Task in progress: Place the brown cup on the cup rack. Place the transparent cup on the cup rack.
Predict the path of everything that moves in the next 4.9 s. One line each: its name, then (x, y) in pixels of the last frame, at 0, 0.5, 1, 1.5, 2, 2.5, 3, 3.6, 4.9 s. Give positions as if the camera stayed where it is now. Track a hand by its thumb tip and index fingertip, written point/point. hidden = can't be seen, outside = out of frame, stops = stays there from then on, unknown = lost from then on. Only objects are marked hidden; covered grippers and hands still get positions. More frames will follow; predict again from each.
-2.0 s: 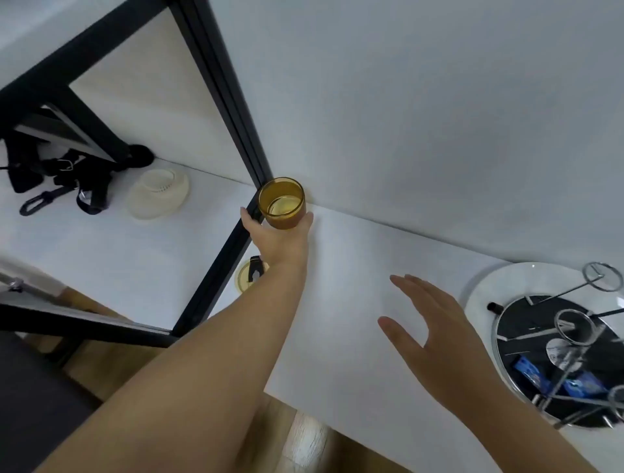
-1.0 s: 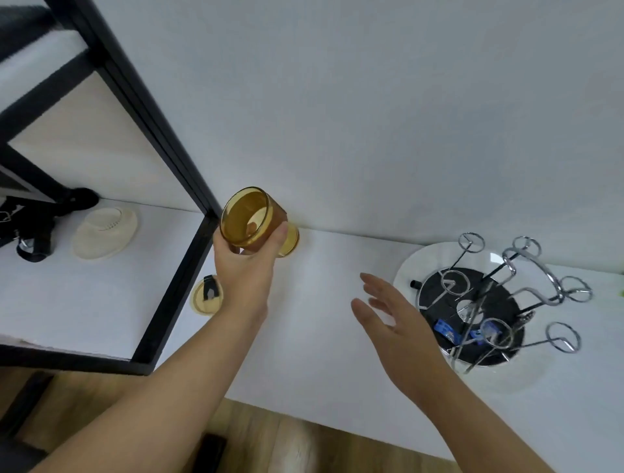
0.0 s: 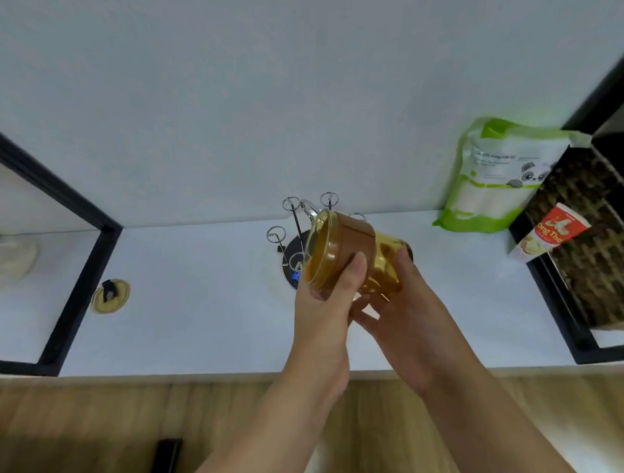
amber cup with brown sleeve: (355, 257) (363, 257) (321, 256) (316, 266) (318, 271) (322, 272) (351, 260) (357, 249) hidden
round metal cup rack: (310, 249) (310, 249) (310, 249) (312, 253) (313, 255) (311, 256) (309, 264) (314, 263) (314, 263)
left hand: (372, 261)/(351, 245) (263, 232)/(266, 215) (280, 233)/(286, 222) (283, 242)/(284, 226) (283, 241)/(284, 225) (282, 244)/(282, 227) (297, 268)/(297, 241) (302, 271)/(293, 234) unknown
right hand: (391, 252)/(358, 246) (362, 251)/(385, 217) (290, 262)/(312, 215) (288, 276)/(307, 230) (293, 282)/(308, 235) (296, 283)/(319, 232) (330, 278)/(348, 233) (337, 273)/(351, 220) unknown

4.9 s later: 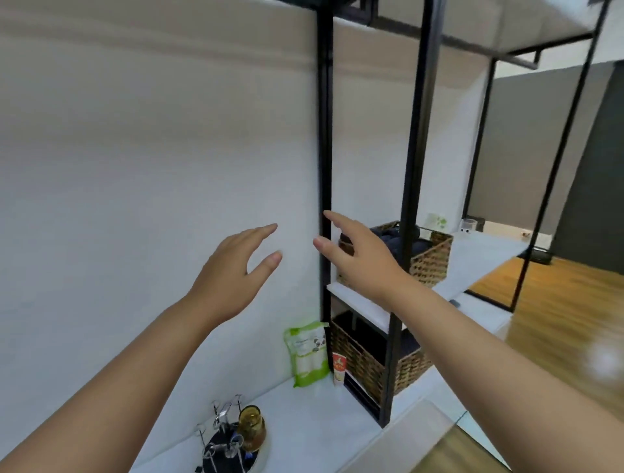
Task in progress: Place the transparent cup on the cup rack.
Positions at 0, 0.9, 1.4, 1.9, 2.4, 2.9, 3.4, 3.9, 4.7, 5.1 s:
transparent colorless cup: (468, 228) (468, 228) (468, 228) (468, 228) (468, 228) (468, 228) (470, 224) (489, 204) (536, 198) (541, 237)
left hand: (277, 252)/(275, 223) (564, 245)/(547, 226) (566, 222)/(554, 211) (531, 218)/(517, 209) (508, 221)/(489, 208) (483, 229)/(468, 216) (479, 226)/(469, 217) (500, 207)/(486, 195) (556, 189)/(528, 174) (576, 223)/(535, 210)
right hand: (317, 236)/(326, 208) (619, 231)/(613, 216) (622, 214)/(621, 205) (577, 205)/(577, 200) (549, 209)/(544, 205) (517, 212)/(510, 211) (496, 208)/(494, 205) (510, 198)/(505, 194) (552, 207)/(529, 188) (573, 253)/(530, 226)

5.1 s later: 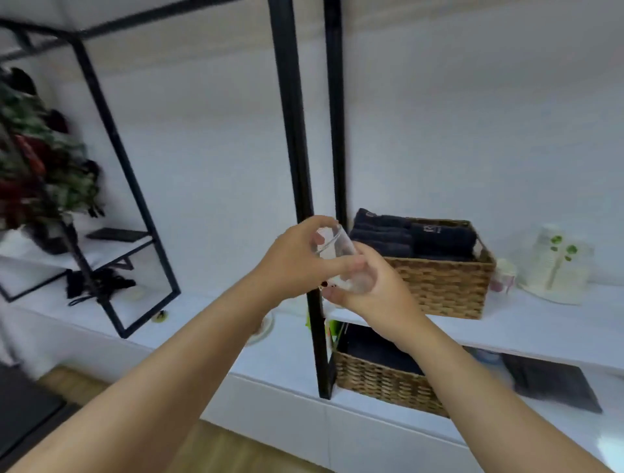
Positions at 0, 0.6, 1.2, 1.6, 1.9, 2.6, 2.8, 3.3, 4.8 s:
transparent colorless cup: (345, 260) (196, 261) (221, 262) (218, 281) (221, 294) (230, 309) (230, 311) (232, 317) (241, 319)
round metal cup rack: (259, 329) (259, 329) (259, 329) (259, 329) (259, 329) (259, 329) (259, 329) (259, 329) (238, 317)
left hand: (367, 257)/(344, 220) (186, 250)/(184, 243) (182, 274)/(182, 261) (191, 278)/(198, 268) (198, 292)/(208, 281) (216, 317)/(223, 304) (217, 319)/(226, 306) (219, 324)/(228, 314) (228, 313)/(231, 309)
right hand: (322, 287)/(341, 240) (191, 264)/(213, 244) (209, 265)/(229, 245) (207, 285)/(224, 265) (212, 298)/(228, 279) (223, 314)/(235, 294) (223, 316)/(235, 297) (225, 323)/(237, 305) (237, 321)/(249, 305)

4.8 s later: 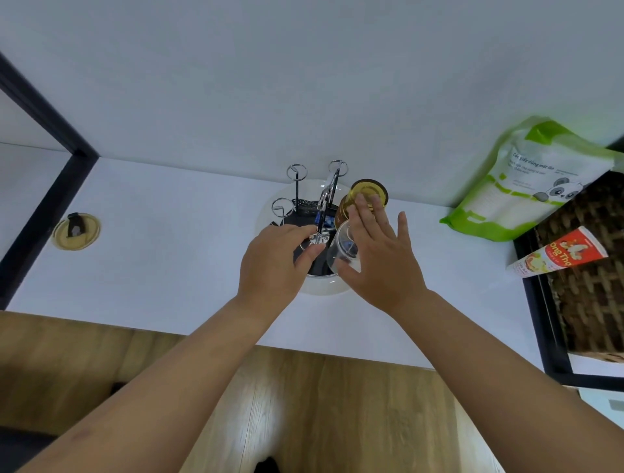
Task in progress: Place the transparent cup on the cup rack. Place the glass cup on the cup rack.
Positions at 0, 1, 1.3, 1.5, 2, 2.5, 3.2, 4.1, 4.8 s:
transparent colorless cup: (344, 249) (365, 255) (365, 255) (365, 255) (365, 255) hidden hidden hidden hidden
round metal cup rack: (316, 232) (324, 244) (324, 244) (324, 244) (324, 244) hidden hidden hidden hidden
left hand: (319, 243)/(313, 226) (357, 181)/(349, 117) unknown
right hand: (338, 255)/(356, 206) (413, 202)/(438, 96) unknown

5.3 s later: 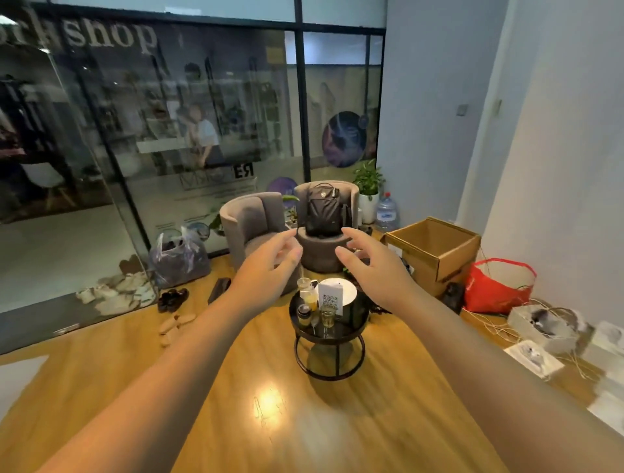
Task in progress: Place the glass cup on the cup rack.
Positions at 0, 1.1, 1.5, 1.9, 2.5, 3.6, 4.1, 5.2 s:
yellow-tinted glass cup: (328, 318) (328, 318) (328, 318) (328, 318) (329, 304) (274, 172) (82, 297) hidden
left hand: (299, 245)/(298, 226) (337, 268)/(329, 256) (341, 307)/(327, 295) (341, 314)/(327, 301) (338, 302)/(328, 293) (282, 141)/(256, 144) outside unknown
right hand: (338, 246)/(343, 224) (348, 257)/(350, 251) (348, 293)/(349, 287) (346, 305)/(348, 299) (341, 302)/(342, 291) (277, 179)/(267, 161) (136, 310)/(79, 257) unknown

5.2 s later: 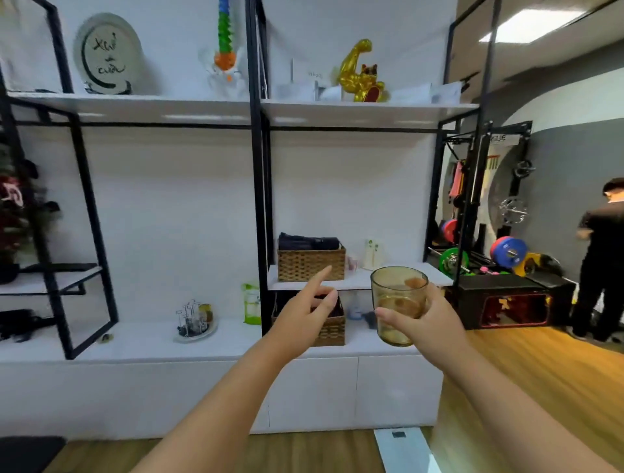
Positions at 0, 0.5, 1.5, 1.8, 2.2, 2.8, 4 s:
yellow-tinted glass cup: (400, 305) (324, 257) (203, 234) (164, 237) (142, 229) (169, 235) (183, 307)
left hand: (334, 291)/(332, 265) (286, 255)/(286, 243) (192, 225)/(183, 220) (172, 230)/(154, 218) (148, 222)/(137, 211) (161, 234)/(161, 234) (173, 321)/(177, 312)
right hand: (376, 314)/(399, 286) (309, 260)/(322, 244) (197, 235)/(201, 229) (158, 243)/(163, 233) (134, 232)/(141, 223) (169, 231)/(173, 229) (175, 308)/(186, 299)

